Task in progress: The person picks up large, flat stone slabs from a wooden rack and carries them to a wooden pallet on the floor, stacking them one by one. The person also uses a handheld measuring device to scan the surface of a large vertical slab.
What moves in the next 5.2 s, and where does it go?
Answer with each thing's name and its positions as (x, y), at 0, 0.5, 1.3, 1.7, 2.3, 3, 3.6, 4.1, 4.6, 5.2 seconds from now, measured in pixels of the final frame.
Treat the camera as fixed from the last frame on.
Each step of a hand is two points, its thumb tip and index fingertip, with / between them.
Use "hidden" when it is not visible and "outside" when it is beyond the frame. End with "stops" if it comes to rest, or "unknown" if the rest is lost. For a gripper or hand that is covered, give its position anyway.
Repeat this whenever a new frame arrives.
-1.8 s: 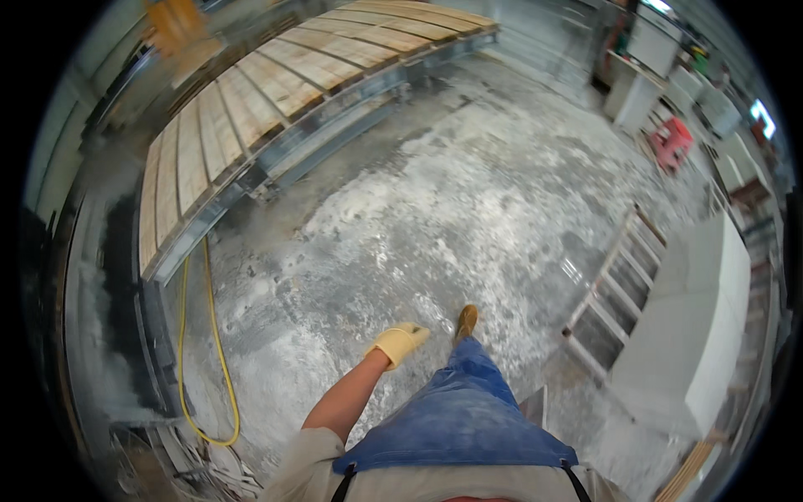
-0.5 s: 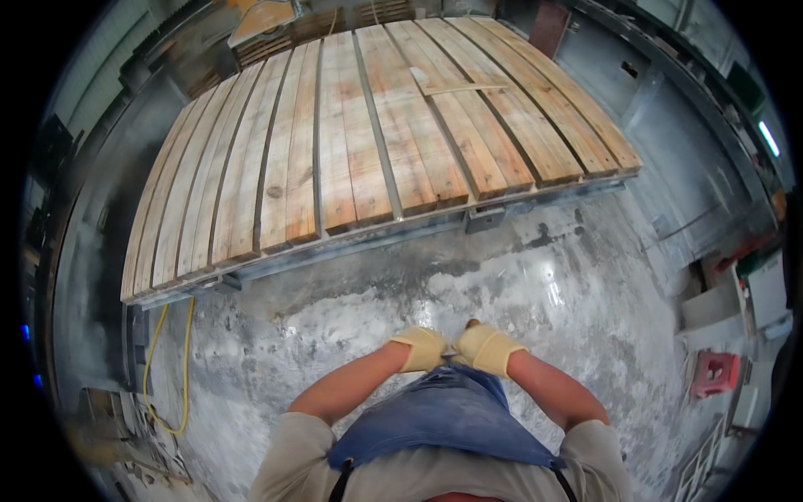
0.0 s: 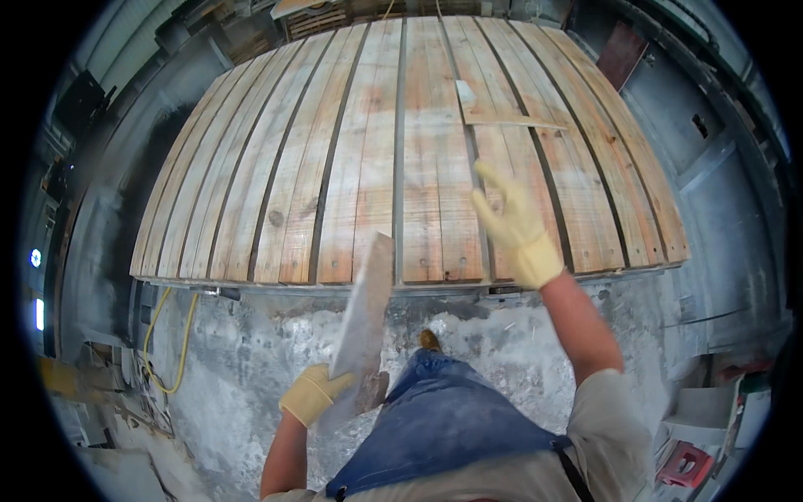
broad grey stone offcut with rough orange edge: (364, 320) (317, 273) (341, 273) (367, 231) (392, 209) (429, 215) (437, 235) (479, 245) (559, 217) (691, 303)
small triangular grey stone offcut: (465, 93) (465, 93) (468, 91) (454, 73) (380, 112) (432, 230) (437, 234) (448, 227) hidden hidden
long narrow grey stone strip: (514, 122) (514, 122) (520, 126) (515, 97) (491, 173) (533, 265) (551, 146) (491, 224) (520, 225) (659, 283)
left hand: (352, 378)/(347, 381) (329, 322)/(324, 319) (351, 288)/(339, 292) (365, 244)/(360, 245) (386, 230)/(387, 216) (423, 264)/(420, 241) (431, 247)/(433, 234) (464, 235)/(464, 221) (532, 245)/(534, 238) (672, 330)/(671, 306)
right hand: (477, 198)/(482, 172) (488, 143)/(497, 125) (470, 116)/(472, 109) (488, 66)/(484, 66) (452, 77)/(445, 87) (515, 195)/(510, 203) (662, 93)/(655, 86) (597, 238)/(594, 226) (601, 280)/(600, 269) (680, 359)/(680, 347)

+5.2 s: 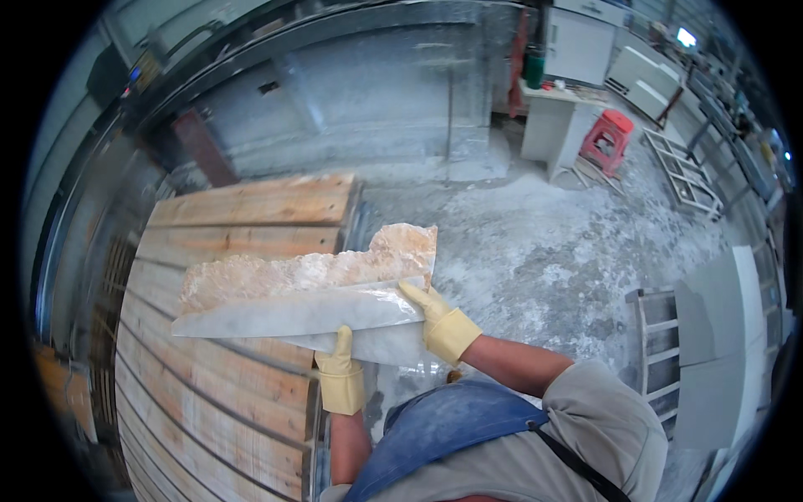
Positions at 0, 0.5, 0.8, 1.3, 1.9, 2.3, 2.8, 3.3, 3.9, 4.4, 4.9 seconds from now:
broad grey stone offcut with rough orange edge: (333, 276) (476, 130) (530, 73) (576, 20) outside hidden hidden hidden hidden hidden hidden
long narrow grey stone strip: (307, 312) (456, 129) (537, 54) (587, 5) outside hidden hidden hidden hidden hidden hidden
left hand: (346, 327)/(330, 308) (487, 161)/(482, 156) (542, 83)/(546, 81) (531, 57)/(543, 63) (450, 62)/(455, 71) (436, 133)/(437, 144) (430, 156)/(429, 163) (442, 166)/(444, 176) (514, 317)/(513, 324) (501, 332)/(505, 326) (498, 372)/(503, 358)
right hand: (402, 294)/(396, 279) (536, 185)/(517, 175) (576, 121)/(567, 113) (578, 45)/(600, 53) outside outside outside (477, 14)/(473, 14) (415, 218)/(411, 236) (361, 327)/(355, 339) (339, 358)/(329, 360)

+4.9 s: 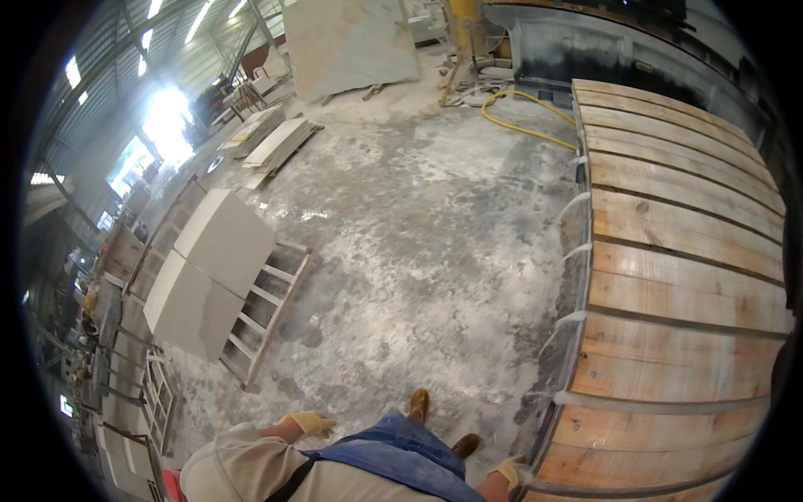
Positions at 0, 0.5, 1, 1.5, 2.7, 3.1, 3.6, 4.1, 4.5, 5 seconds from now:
left hand: (339, 420)/(336, 427) (373, 321)/(371, 324) (441, 233)/(439, 245) (422, 213)/(420, 225) (455, 132)/(457, 144) (462, 133)/(462, 146) (454, 120)/(454, 132) (419, 140)/(416, 150) (409, 114)/(408, 124) (377, 68)/(383, 69)
right hand: (518, 459)/(532, 455) (535, 418)/(545, 425) (579, 425)/(574, 435) (572, 202)/(579, 210) (574, 165)/(576, 169) (569, 160)/(573, 163) (569, 157)/(570, 151) (531, 138)/(537, 141) (482, 120)/(490, 125) (395, 68)/(395, 75)

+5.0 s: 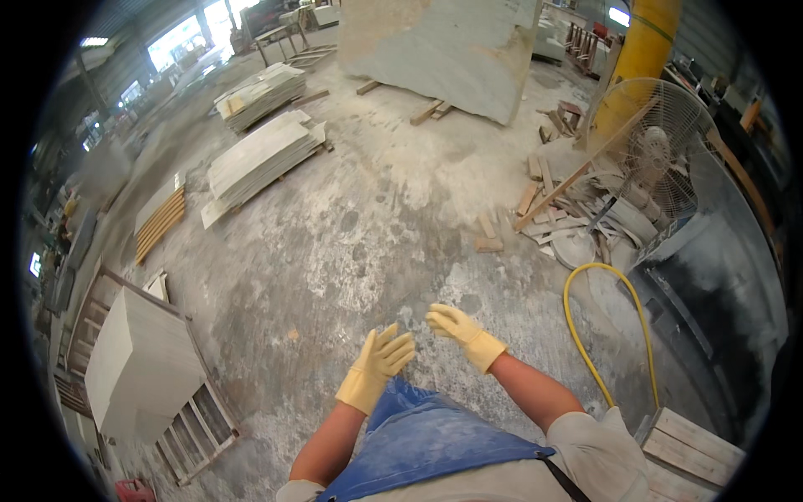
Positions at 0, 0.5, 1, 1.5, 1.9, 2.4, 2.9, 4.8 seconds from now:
orange remote control with buttons: hidden hidden hidden (612, 35) (612, 35) (612, 35) (612, 35) (537, 57)
left hand: (377, 336)/(398, 326) (398, 216)/(416, 224) (398, 152)/(403, 159) (357, 199)/(355, 202) (408, 114)/(406, 119) (457, 94)/(451, 101) (459, 92)/(455, 99) (508, 52)/(508, 59)
right hand: (438, 315)/(433, 309) (411, 214)/(402, 224) (417, 151)/(410, 157) (486, 153)/(485, 162) (519, 158)/(517, 163) (524, 156)/(530, 157) (562, 90)/(567, 93) (547, 55)/(544, 58)

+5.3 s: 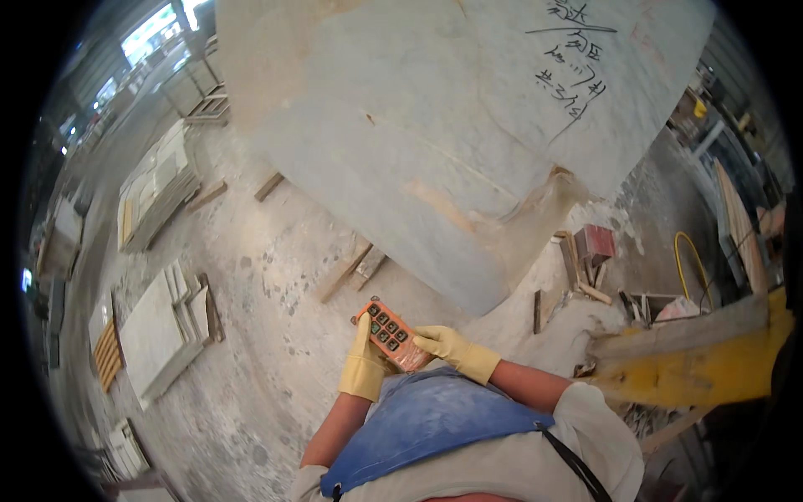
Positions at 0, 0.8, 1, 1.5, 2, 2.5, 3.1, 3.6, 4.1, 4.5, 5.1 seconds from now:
orange remote control with buttons: (390, 334) (426, 225) (441, 175) (439, 182) (440, 175) (455, 196) (516, 226) (521, 237) (525, 234) (515, 235) (494, 243)
wide low grey marble slab: (383, 195) (383, 195) (383, 195) (383, 195) (382, 199) (378, 196) (381, 203) (372, 206) (375, 204) (367, 200) (360, 209)
left hand: (365, 314)/(381, 308) (354, 198)/(350, 184) (375, 161)/(370, 137) (405, 152)/(405, 125) (400, 140)/(403, 127) (397, 136)/(403, 126) (385, 144)/(393, 123) (379, 141)/(382, 123) (379, 134)/(384, 117) (373, 139)/(376, 115) (358, 156)/(352, 146)
right hand: (416, 337)/(404, 336) (415, 217)/(417, 214) (423, 179)/(434, 169) (432, 189)/(448, 173) (432, 180)/(448, 164) (443, 189)/(464, 185) (520, 223)/(515, 224) (506, 251)/(539, 242) (512, 247)/(543, 238) (504, 252)/(535, 238) (505, 242)/(518, 239)

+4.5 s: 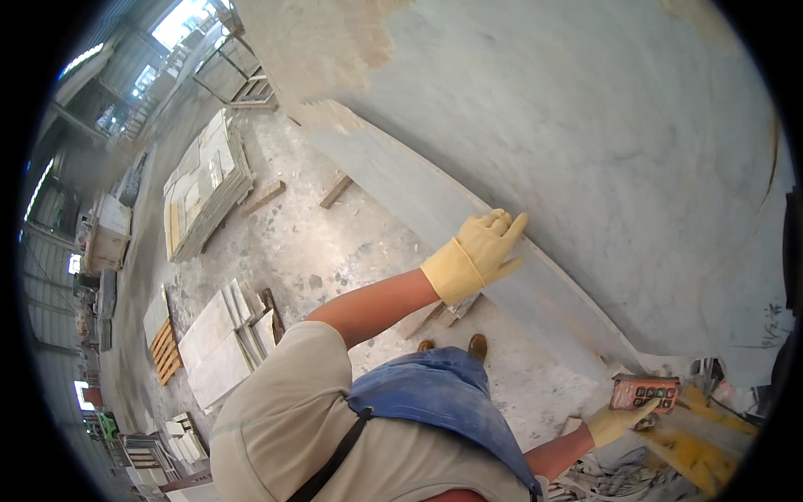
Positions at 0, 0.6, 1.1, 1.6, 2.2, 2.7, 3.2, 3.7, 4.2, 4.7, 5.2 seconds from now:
orange remote control with buttons: (645, 394) (629, 420) (553, 278) (554, 273) (562, 283) (560, 282) (545, 284) (548, 283) (549, 284) (553, 286) (563, 288)
wide low grey marble slab: (464, 238) (430, 255) (455, 255) (458, 246) (430, 231) (440, 239) (440, 246) (450, 250) (454, 248) (459, 251) (444, 246)
left hand: (516, 255)/(524, 216) (496, 289)/(481, 259) (497, 277)/(490, 247) (501, 272)/(499, 237) (504, 283)/(489, 249) (506, 279)/(493, 247) (498, 274)/(492, 236) (505, 279)/(499, 242) (507, 279)/(504, 237) (506, 278)/(500, 241) (507, 277)/(501, 243)
right hand: (628, 402)/(659, 398) (636, 425)/(646, 407) (586, 272)/(559, 253) (560, 264)/(562, 242) (554, 274)/(569, 258) (555, 272)/(569, 257) (541, 274)/(551, 260) (541, 274)/(550, 261) (542, 275)/(549, 261) (545, 277)/(552, 263) (578, 277)/(571, 264)

